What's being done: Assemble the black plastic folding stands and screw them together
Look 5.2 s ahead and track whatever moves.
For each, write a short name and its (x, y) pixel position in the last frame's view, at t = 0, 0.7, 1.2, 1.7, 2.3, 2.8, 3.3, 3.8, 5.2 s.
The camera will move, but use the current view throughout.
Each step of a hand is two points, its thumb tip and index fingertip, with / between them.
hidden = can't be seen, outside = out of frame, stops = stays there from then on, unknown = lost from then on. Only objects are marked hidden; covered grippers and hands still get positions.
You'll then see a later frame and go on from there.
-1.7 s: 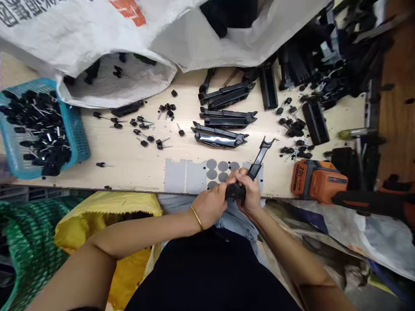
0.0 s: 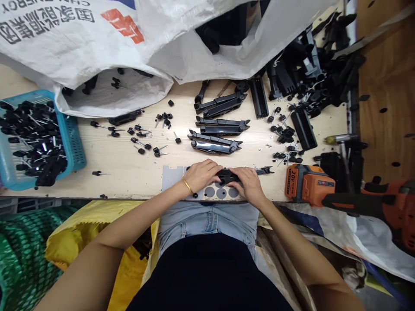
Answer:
black plastic folding stand: (227, 175) (225, 170) (225, 170) (225, 170) (222, 170) (223, 170) (223, 169) (221, 172) (222, 190)
black knob screw: (178, 140) (178, 140) (178, 140) (173, 144) (191, 166) (188, 162) (192, 160) hidden hidden
left hand: (222, 179)/(222, 169) (197, 155)/(200, 150) (165, 125)/(169, 117) (177, 147)/(174, 139) (190, 166)/(193, 163) (194, 167)/(192, 161) (193, 162)/(195, 157) (192, 180)/(182, 158) (211, 193)/(226, 176)
right hand: (227, 182)/(227, 170) (273, 119)/(276, 113) (293, 105)/(291, 102) (242, 165)/(242, 162) (231, 177)/(226, 168) (234, 179)/(228, 167) (237, 179)/(229, 166) (203, 170)/(189, 158) (234, 201)/(249, 191)

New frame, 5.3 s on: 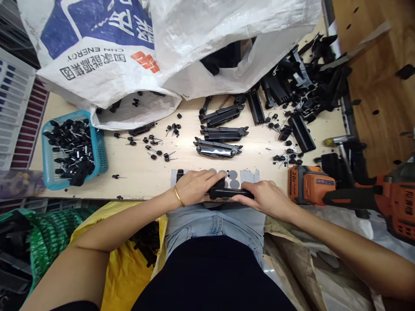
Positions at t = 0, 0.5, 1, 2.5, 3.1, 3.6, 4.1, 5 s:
black plastic folding stand: (224, 190) (213, 214) (232, 212) (218, 154) stops
short black plastic arm: (142, 130) (142, 130) (142, 130) (145, 131) (195, 174) (203, 179) (202, 178) (207, 177)
black plastic channel piece: (255, 107) (255, 107) (255, 107) (259, 151) (230, 181) (249, 185) (226, 182) (221, 182)
left hand: (215, 193)/(224, 175) (216, 231)/(220, 199) (239, 229)/(237, 185) (149, 133)/(153, 132) (198, 175)/(195, 164) (207, 179)/(208, 172) (208, 177)/(207, 171) (213, 179)/(212, 171)
right hand: (233, 198)/(247, 196) (231, 217)/(234, 234) unknown

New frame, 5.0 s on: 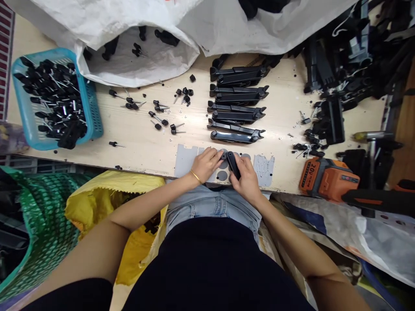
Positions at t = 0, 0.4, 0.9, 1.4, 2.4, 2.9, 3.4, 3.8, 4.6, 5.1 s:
short black plastic arm: (220, 158) (218, 157) (227, 155) (226, 156) (221, 157) (215, 165) (225, 204) (227, 209) (237, 208) (236, 213)
black plastic channel piece: (233, 166) (232, 165) (237, 160) (235, 161) (234, 173) (231, 164) (236, 172) (234, 173) (234, 173) (233, 181)
black forked plastic arm: hidden hidden hidden hidden (328, 126) (276, 165) (281, 157) (277, 155) (271, 151) (264, 150)
left hand: (226, 161)/(225, 153) (227, 161)/(225, 153) (224, 154)/(227, 147) (228, 156)/(229, 150) (221, 159)/(227, 146) (224, 169)/(226, 163) (229, 173)/(228, 170) (228, 178)/(225, 174) (237, 181)/(237, 173) (232, 186)/(235, 173)
right hand: (232, 171)/(231, 153) (232, 172)/(231, 153) (233, 173)/(231, 151) (233, 172)/(231, 150) (350, 119)/(359, 108) (276, 154)/(285, 154) (276, 154)/(265, 165) (272, 150)/(264, 159) (265, 145)/(256, 158) (257, 147)/(248, 158)

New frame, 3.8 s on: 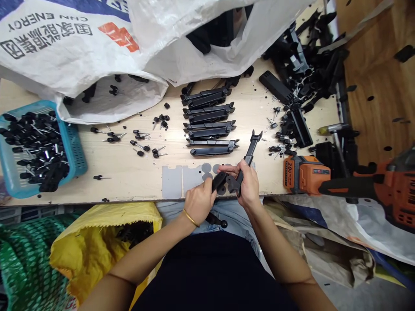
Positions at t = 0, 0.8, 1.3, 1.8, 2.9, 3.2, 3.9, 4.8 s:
short black plastic arm: (216, 221) (224, 219) (222, 224) (221, 225) (191, 181) stops
black plastic channel piece: (217, 184) (216, 184) (214, 193) (217, 194) (207, 171) stops
black forked plastic arm: (246, 162) (241, 159) (234, 159) (238, 161) (240, 179) stops
black knob screw: (156, 152) (156, 152) (156, 152) (156, 152) (157, 151) (166, 156) (178, 166) (187, 164)
left hand: (213, 190)/(210, 186) (220, 192)/(220, 183) (216, 197)/(218, 184) (214, 201)/(217, 185) (153, 151)/(155, 146) (161, 157)/(165, 153) (175, 167)/(179, 165) (186, 165)/(189, 162)
right hand: (242, 158)/(238, 167) (235, 154)/(232, 167) (228, 157)/(224, 168) (232, 157)/(224, 175) (257, 157)/(255, 151) (238, 175)/(231, 171) (225, 181)/(222, 167) (230, 182)/(225, 171)

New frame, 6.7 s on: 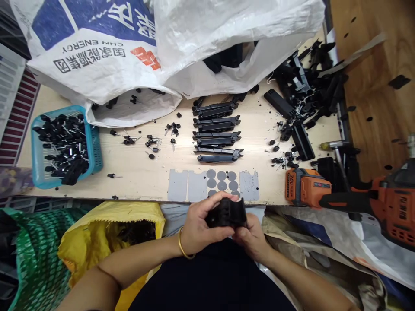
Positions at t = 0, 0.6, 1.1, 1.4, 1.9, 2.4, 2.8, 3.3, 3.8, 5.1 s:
black plastic channel piece: (219, 214) (221, 204) (216, 196) (215, 195) (214, 198) (209, 198) (205, 196) (204, 197) (218, 200) (236, 206)
black forked plastic arm: (238, 213) (240, 204) (237, 194) (237, 193) (235, 197) (231, 200) (227, 195) (226, 199) (240, 199) (256, 207)
left hand: (233, 227)/(231, 195) (235, 219)/(232, 193) (223, 207)/(220, 183) (222, 203)/(219, 182) (222, 208)/(215, 187) (220, 209)/(213, 193) (212, 204)/(208, 185) (213, 207)/(210, 189) (232, 219)/(231, 184) (251, 223)/(250, 188)
right hand: (237, 224)/(234, 233) (240, 216)/(245, 207) (232, 206)/(239, 197) (232, 204)/(240, 196) (229, 209)/(239, 194) (228, 211)/(237, 207) (223, 206)/(236, 195) (221, 211)/(233, 199) (235, 213)/(233, 208) (240, 215)/(225, 200)

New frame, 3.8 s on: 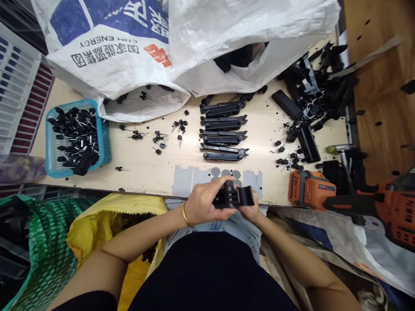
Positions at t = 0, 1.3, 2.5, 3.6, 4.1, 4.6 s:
black plastic channel piece: (224, 197) (240, 204) (215, 165) stops
black forked plastic arm: (245, 197) (259, 206) (219, 161) stops
orange cordless drill: (357, 203) (357, 203) (252, 107) (225, 97) (269, 93) hidden
left hand: (238, 215)/(238, 181) (256, 220)/(256, 186) (248, 127)/(237, 111) (248, 131)/(242, 129) (215, 112)/(214, 111) (208, 112)/(210, 110)
right hand: (240, 210)/(237, 206) (244, 213)/(229, 198) (234, 122)/(238, 118) (221, 121)/(219, 112) (257, 107)/(257, 109) unknown

